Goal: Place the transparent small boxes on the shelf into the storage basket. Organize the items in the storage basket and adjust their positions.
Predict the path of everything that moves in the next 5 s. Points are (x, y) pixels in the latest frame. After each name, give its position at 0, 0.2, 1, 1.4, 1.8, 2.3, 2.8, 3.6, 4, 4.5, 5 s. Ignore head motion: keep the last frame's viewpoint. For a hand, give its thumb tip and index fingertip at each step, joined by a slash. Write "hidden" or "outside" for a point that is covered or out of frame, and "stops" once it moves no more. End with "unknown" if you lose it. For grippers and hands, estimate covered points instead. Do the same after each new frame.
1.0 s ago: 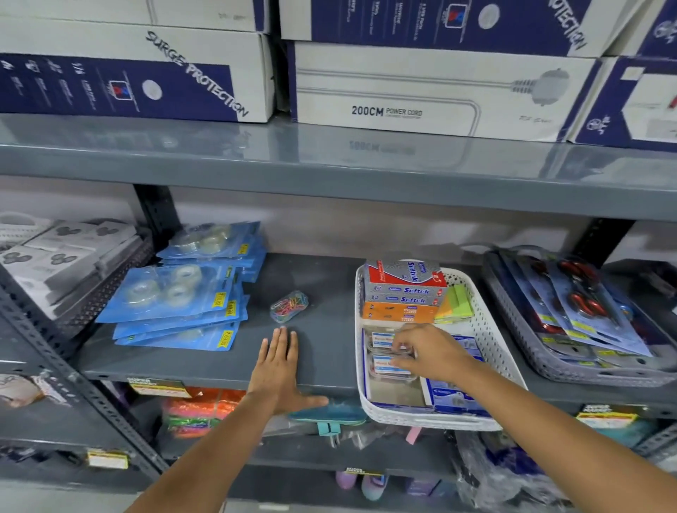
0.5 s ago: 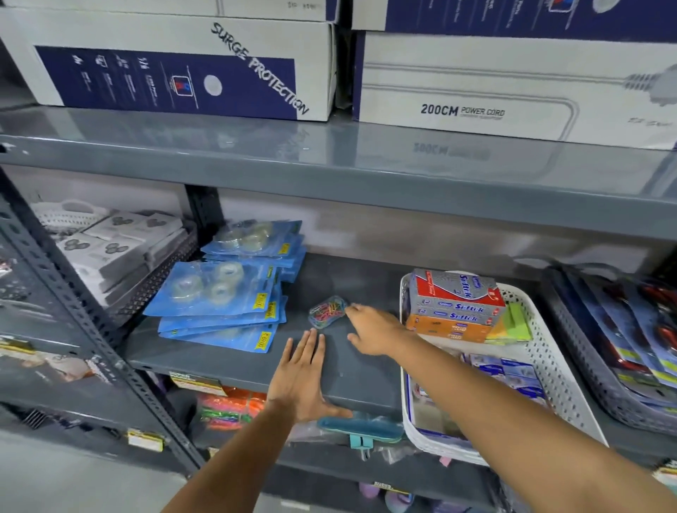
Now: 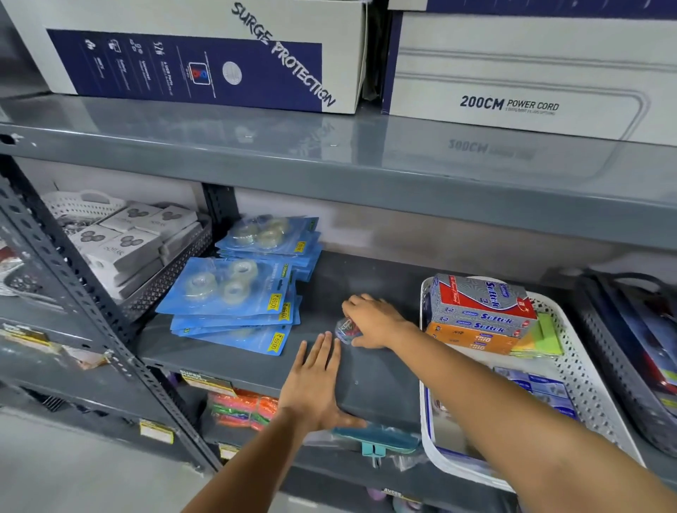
small clear box of pins: (348, 329) (357, 337) (422, 369) (469, 416) (470, 433) (461, 432) (461, 432) (461, 432) (461, 432) (475, 436) (472, 411)
small clear box of pins: hidden hidden hidden (460, 400) (460, 400) (460, 400) (460, 400) (460, 400) (460, 400) (497, 417) (512, 404)
pack of blue staple boxes: (537, 393) (537, 393) (537, 393) (537, 393) (537, 393) (537, 393) (537, 393) (537, 393) (537, 393) (553, 436) (568, 421)
left hand: (367, 419)/(336, 335) (368, 420)/(336, 334) (416, 447)/(391, 358) (408, 431)/(392, 354) (404, 429)/(392, 356) (402, 430)/(392, 355) (388, 373)/(394, 344) (473, 424)/(466, 366) (460, 426)/(452, 379) (476, 460)/(476, 370) (480, 439)/(468, 353)
right hand: (355, 340)/(348, 311) (368, 351)/(360, 323) (424, 378)/(431, 362) (469, 391)/(484, 395) (473, 427)/(485, 417) (460, 427)/(479, 422) (519, 400)/(520, 371) (538, 445)/(518, 370) (532, 460)/(511, 382) (550, 476)/(518, 390) (544, 451)/(514, 368)

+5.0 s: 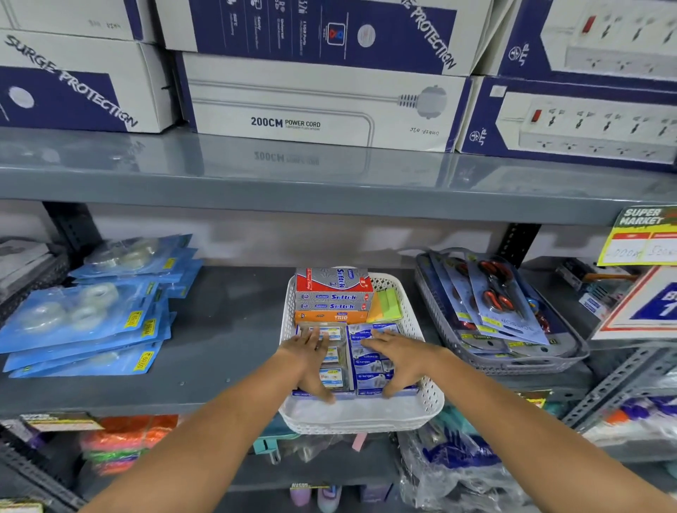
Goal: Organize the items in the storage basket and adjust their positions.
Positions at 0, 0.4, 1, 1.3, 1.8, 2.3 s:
small clear box of pins: (330, 355) (331, 355) (333, 326) stops
pack of blue staple boxes: (377, 360) (377, 358) (387, 330) stops
white perforated storage basket: (357, 352) (357, 352) (355, 351) (354, 348) (351, 322) (351, 323)
left hand: (333, 398)/(327, 331) (345, 399)/(326, 333) (299, 387)/(289, 362) (289, 384)/(288, 358) (296, 350)/(293, 329) (293, 342)/(297, 338)
right hand: (383, 394)/(363, 335) (383, 393)/(363, 335) (427, 380)/(427, 357) (424, 379)/(424, 352) (418, 351)/(417, 327) (416, 344)/(418, 338)

